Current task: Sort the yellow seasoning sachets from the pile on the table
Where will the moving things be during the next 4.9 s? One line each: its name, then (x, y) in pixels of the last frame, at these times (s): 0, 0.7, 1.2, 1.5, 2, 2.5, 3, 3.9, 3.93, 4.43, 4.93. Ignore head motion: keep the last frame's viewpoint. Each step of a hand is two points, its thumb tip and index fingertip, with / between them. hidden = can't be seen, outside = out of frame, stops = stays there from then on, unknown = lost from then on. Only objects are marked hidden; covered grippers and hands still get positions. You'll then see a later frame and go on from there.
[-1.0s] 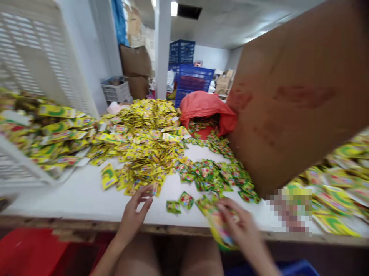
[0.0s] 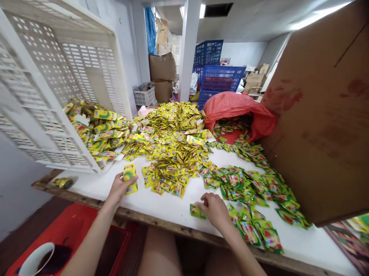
small yellow-green seasoning box: (130, 179) (188, 217) (164, 208) (160, 203) (173, 195) (186, 202) (187, 205) (190, 213) stops
green seasoning sachet: (198, 211) (201, 224) (201, 204) (201, 195) (201, 182) (195, 198) (193, 200) hidden hidden hidden hidden
yellow seasoning sachet: hidden hidden hidden (180, 184) (195, 184) (199, 193) (195, 198) hidden hidden hidden hidden
left hand: (138, 176)/(131, 173) (193, 221)/(193, 214) (169, 204)/(168, 198) (167, 200)/(166, 197) (179, 199)/(175, 190) (185, 206)/(184, 192) (187, 207)/(186, 197) (196, 213)/(195, 205) (196, 213)/(195, 205) (191, 207)/(188, 197) (191, 203)/(192, 199)
right hand: (200, 204)/(201, 204) (198, 213)/(195, 205) (188, 188)/(189, 183) (179, 188)/(179, 183) (197, 182)/(197, 177) (196, 198)/(195, 193) (194, 203)/(191, 200) (192, 199)/(194, 204) (192, 199)/(193, 205) (200, 202)/(199, 198) (198, 203)/(194, 200)

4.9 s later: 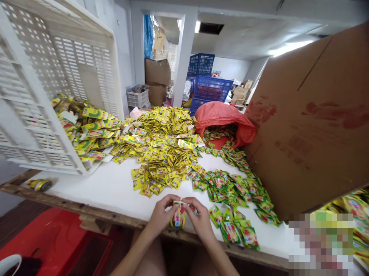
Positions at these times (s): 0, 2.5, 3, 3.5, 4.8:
small yellow-green seasoning box: hidden (160, 196) (175, 217) (160, 206) (184, 210)
yellow seasoning sachet: hidden hidden hidden (178, 181) (204, 195)
left hand: (179, 205)/(181, 202) (155, 195)/(164, 182) (170, 202)/(177, 200) (167, 197)/(165, 193) (194, 208)/(189, 211)
right hand: (186, 205)/(182, 202) (199, 216)/(189, 211) (181, 218)/(175, 208) (178, 184)/(183, 183) (206, 198)/(207, 197)

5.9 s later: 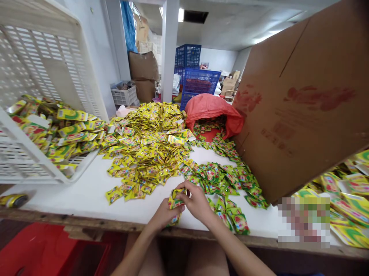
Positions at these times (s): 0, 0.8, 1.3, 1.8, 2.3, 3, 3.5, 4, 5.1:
left hand: (184, 207)/(184, 203) (186, 212)/(187, 205) (176, 205)/(168, 192) (176, 202)/(174, 195) (176, 202)/(177, 200) (174, 203)/(177, 200) (150, 170)/(152, 168) (120, 157)/(122, 152) (142, 189)/(136, 184)
right hand: (181, 194)/(176, 192) (178, 199)/(177, 201) (181, 202)/(180, 196) (185, 199)/(182, 197) (182, 202)/(181, 200) (180, 204)/(178, 203) unknown

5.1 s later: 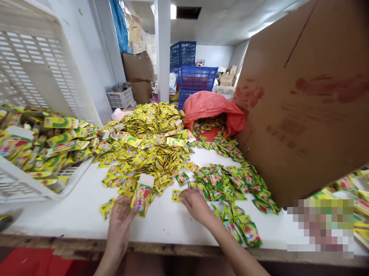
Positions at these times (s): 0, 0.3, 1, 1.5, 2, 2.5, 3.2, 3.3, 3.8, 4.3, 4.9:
small yellow-green seasoning box: (142, 196) (158, 199) (170, 200) (174, 212) (172, 215) (178, 222) (177, 226) (177, 228) (175, 231) stops
green seasoning sachet: (182, 179) (181, 180) (183, 197) (189, 205) (189, 213) (184, 201) (177, 205) (178, 205) hidden hidden hidden
left hand: (138, 204)/(131, 198) (157, 208)/(153, 195) (172, 207)/(170, 195) (173, 220)/(173, 205) (173, 213)/(173, 204) (178, 222)/(182, 213) (180, 226)/(182, 217) (180, 225)/(182, 216) (178, 223)/(178, 219) (175, 220)/(172, 216) (175, 217)/(177, 216)
right hand: (184, 197)/(179, 195) (183, 179)/(180, 177) (181, 197)/(184, 195) (183, 205)/(183, 199) (187, 212)/(186, 205) (185, 200)/(180, 196) (181, 207)/(173, 199) (182, 207)/(176, 199) (179, 217)/(178, 217) (183, 217)/(178, 217) (182, 218)/(179, 217)

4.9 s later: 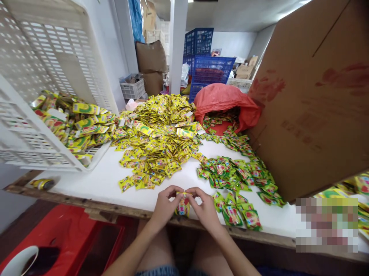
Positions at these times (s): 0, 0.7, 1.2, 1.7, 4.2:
left hand: (183, 193)/(184, 192) (182, 198)/(185, 196) (183, 196)/(182, 186) (182, 195)/(183, 190) (104, 136)/(93, 134)
right hand: (189, 194)/(186, 193) (189, 200)/(185, 196) (191, 196)/(194, 186) (192, 193)/(192, 192) unknown

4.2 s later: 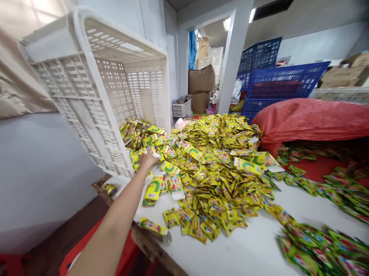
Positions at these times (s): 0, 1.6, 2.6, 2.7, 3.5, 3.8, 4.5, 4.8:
yellow seasoning sachet: hidden hidden (284, 250) outside outside outside outside outside
left hand: (160, 155)/(152, 152) (166, 188)/(168, 173) outside/(236, 266) outside/(247, 274) outside outside outside outside

